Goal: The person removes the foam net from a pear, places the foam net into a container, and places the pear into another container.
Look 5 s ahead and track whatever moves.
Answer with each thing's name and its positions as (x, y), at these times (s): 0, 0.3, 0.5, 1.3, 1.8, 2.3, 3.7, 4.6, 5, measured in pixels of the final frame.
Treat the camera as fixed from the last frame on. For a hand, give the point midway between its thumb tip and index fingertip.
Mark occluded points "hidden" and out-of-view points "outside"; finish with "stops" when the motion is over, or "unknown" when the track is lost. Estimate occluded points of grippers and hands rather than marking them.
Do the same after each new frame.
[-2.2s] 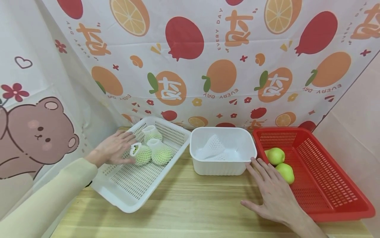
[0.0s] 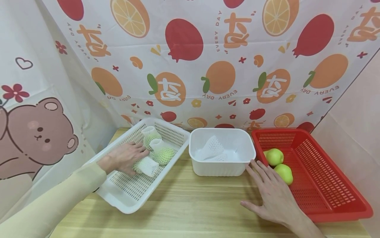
green pear: (142, 165) (142, 166) (141, 165) (141, 162) (147, 160) (155, 164) (193, 177) (200, 182) (202, 186)
white foam net: (147, 167) (147, 167) (147, 167) (147, 164) (152, 162) (160, 165) (192, 179) (199, 184) (201, 187)
left hand: (131, 166) (130, 166) (130, 165) (131, 161) (138, 160) (148, 162) (179, 179) (187, 185) (189, 188)
right hand: (233, 184) (233, 185) (234, 185) (233, 184) (233, 184) (230, 183) (208, 185) (201, 188) (200, 190)

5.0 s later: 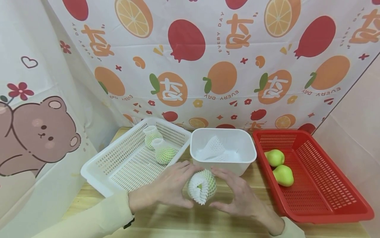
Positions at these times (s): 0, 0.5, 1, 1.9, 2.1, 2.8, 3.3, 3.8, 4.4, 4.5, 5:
green pear: (202, 185) (206, 188) (210, 190) (214, 192) (217, 192) (220, 188) (217, 188) (214, 192) (211, 194) (211, 194) (208, 193)
white foam net: (202, 186) (205, 190) (208, 191) (211, 192) (213, 192) (214, 188) (211, 189) (210, 192) (209, 194) (209, 194) (206, 193)
left hand: (190, 187) (192, 190) (195, 190) (195, 192) (192, 195) (195, 194) (199, 193) (202, 193) (206, 194) (205, 195) (200, 193)
right hand: (201, 189) (200, 192) (200, 191) (204, 193) (207, 193) (213, 190) (209, 191) (203, 196) (202, 200) (202, 200) (206, 200)

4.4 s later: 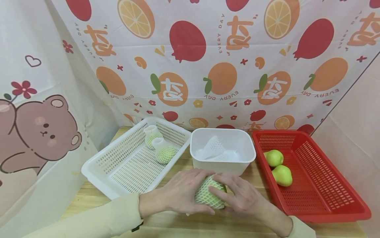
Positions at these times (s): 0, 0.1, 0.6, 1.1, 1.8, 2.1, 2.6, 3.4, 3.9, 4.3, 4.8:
green pear: (211, 192) (211, 192) (208, 191) (208, 189) (212, 188) (216, 187) (223, 186) (244, 185) (258, 186) (268, 187) (272, 189)
white foam net: (208, 192) (208, 192) (206, 191) (204, 189) (206, 187) (210, 187) (215, 185) (211, 174) (220, 164) (229, 157) (235, 141)
left hand: (205, 193) (205, 194) (200, 192) (199, 190) (201, 187) (205, 186) (208, 184) (203, 175) (212, 165) (221, 158) (229, 142)
right hand: (202, 198) (202, 198) (205, 199) (208, 190) (205, 190) (208, 189) (215, 188) (238, 188) (251, 189) (260, 191) (264, 192)

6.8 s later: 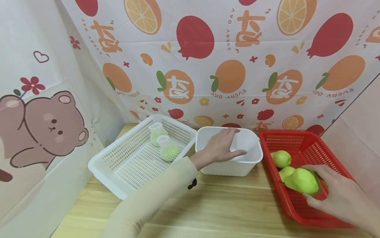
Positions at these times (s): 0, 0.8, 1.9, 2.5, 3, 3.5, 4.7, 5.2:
green pear: (303, 181) (311, 188) (305, 197) (304, 201) (311, 204) stops
left hand: (233, 142) (220, 157) (200, 166) (197, 164) (195, 164) (179, 160) (149, 143) (149, 141)
right hand: (295, 186) (299, 191) (294, 197) (293, 199) (292, 194) (277, 189) (242, 188) (235, 189)

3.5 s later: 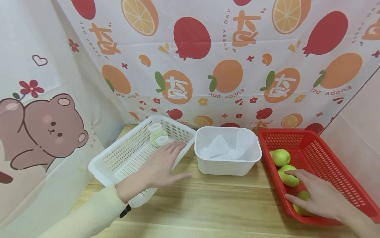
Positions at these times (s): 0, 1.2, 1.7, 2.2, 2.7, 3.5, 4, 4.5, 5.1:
green pear in foam net: (164, 142) (164, 142) (164, 142) (164, 142) (164, 142) (173, 148) (174, 149) stops
left hand: (178, 159) (148, 143) (148, 142) (151, 142) (152, 146) (159, 150) (162, 152) stops
right hand: (276, 188) (241, 187) (234, 188) (235, 190) (234, 189) (235, 189) stops

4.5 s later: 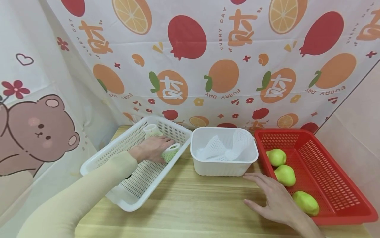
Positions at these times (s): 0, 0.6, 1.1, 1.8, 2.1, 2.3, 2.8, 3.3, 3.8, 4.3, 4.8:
green pear in foam net: (170, 153) (171, 153) (171, 155) (170, 155) (168, 153) (167, 151) (164, 147) (168, 146) (177, 151) (184, 164) (190, 178)
left hand: (160, 154) (159, 155) (156, 158) (156, 158) (153, 156) (153, 153) (152, 149) (156, 147) (164, 154) (172, 165) (179, 180)

